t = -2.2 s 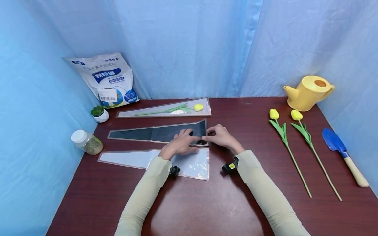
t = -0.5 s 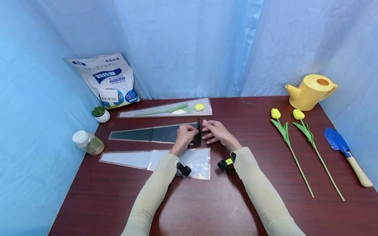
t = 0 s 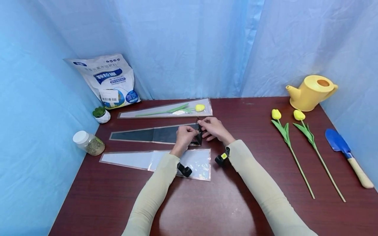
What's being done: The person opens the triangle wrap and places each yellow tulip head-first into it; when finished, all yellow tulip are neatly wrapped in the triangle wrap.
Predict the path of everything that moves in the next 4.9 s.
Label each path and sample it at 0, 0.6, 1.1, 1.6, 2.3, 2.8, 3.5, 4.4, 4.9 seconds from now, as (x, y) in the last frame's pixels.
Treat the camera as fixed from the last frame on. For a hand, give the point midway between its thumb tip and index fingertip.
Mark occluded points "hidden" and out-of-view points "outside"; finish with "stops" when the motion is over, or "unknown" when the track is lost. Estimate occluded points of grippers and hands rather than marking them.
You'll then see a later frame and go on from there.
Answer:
right hand: (202, 122) (205, 123) (210, 130) (213, 133) (212, 130) (227, 128) (250, 133) (285, 136) (295, 147)

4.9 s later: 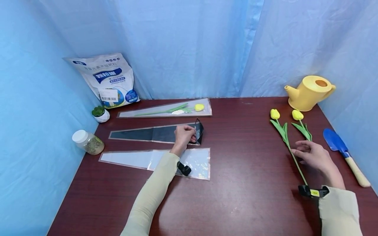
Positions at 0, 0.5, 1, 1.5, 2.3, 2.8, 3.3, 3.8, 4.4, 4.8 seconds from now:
yellow tulip: (289, 147) (289, 147) (291, 147) (288, 145) (277, 138) (275, 138) (268, 136) (263, 131) (256, 125) (252, 123)
right hand: (293, 146) (292, 154) (293, 154) (288, 150) (277, 145) (272, 143) (267, 138) (260, 132) (253, 126) (248, 123)

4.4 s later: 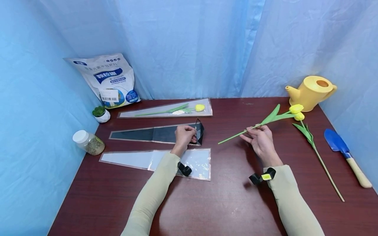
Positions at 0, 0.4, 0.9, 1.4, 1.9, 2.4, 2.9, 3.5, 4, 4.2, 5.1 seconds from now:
yellow tulip: (256, 126) (253, 123) (248, 121) (243, 119) (244, 118) (242, 118) (237, 118) (234, 118) (231, 119) (227, 120) (220, 122)
left hand: (200, 130) (200, 130) (200, 130) (200, 130) (200, 129) (203, 126) (205, 125) stops
right hand: (254, 127) (249, 124) (244, 121) (238, 118) (239, 118) (237, 119) (240, 116) stops

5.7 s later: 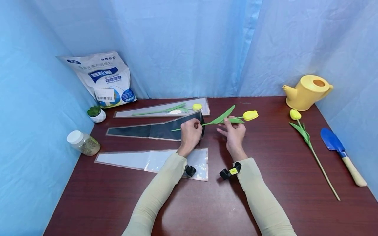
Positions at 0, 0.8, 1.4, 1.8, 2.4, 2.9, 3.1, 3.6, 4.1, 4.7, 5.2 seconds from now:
yellow tulip: (210, 123) (205, 124) (201, 125) (198, 126) (195, 126) (191, 127) (189, 128) (190, 128) (192, 127) stops
left hand: (203, 123) (204, 123) (204, 122) (204, 122) (205, 122) (207, 122) (208, 122) (212, 123) (200, 118) (192, 125) (192, 125)
right hand: (229, 117) (228, 118) (228, 119) (225, 120) (223, 121) (219, 123) (217, 123) (217, 123) (221, 123) stops

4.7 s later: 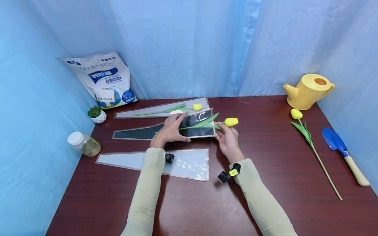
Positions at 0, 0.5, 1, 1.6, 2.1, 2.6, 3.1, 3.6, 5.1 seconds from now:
yellow tulip: (193, 127) (194, 127) (193, 127) (187, 127) (179, 128) (172, 130) (167, 131) (165, 130) (166, 125)
right hand: (222, 122) (223, 121) (230, 117) (230, 118) (225, 120) (220, 121) (215, 124) (213, 131) (218, 130)

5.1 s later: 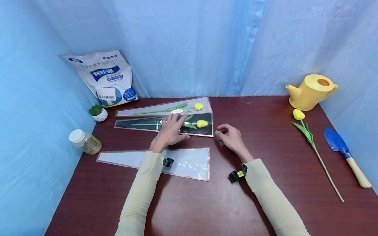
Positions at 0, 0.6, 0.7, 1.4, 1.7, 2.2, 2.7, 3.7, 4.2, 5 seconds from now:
left hand: (192, 124) (196, 136) (197, 139) (196, 161) (198, 163) unknown
right hand: (219, 130) (221, 144) (221, 147) (214, 161) (213, 161) (212, 157) (209, 155) (213, 142) (212, 141) (208, 142)

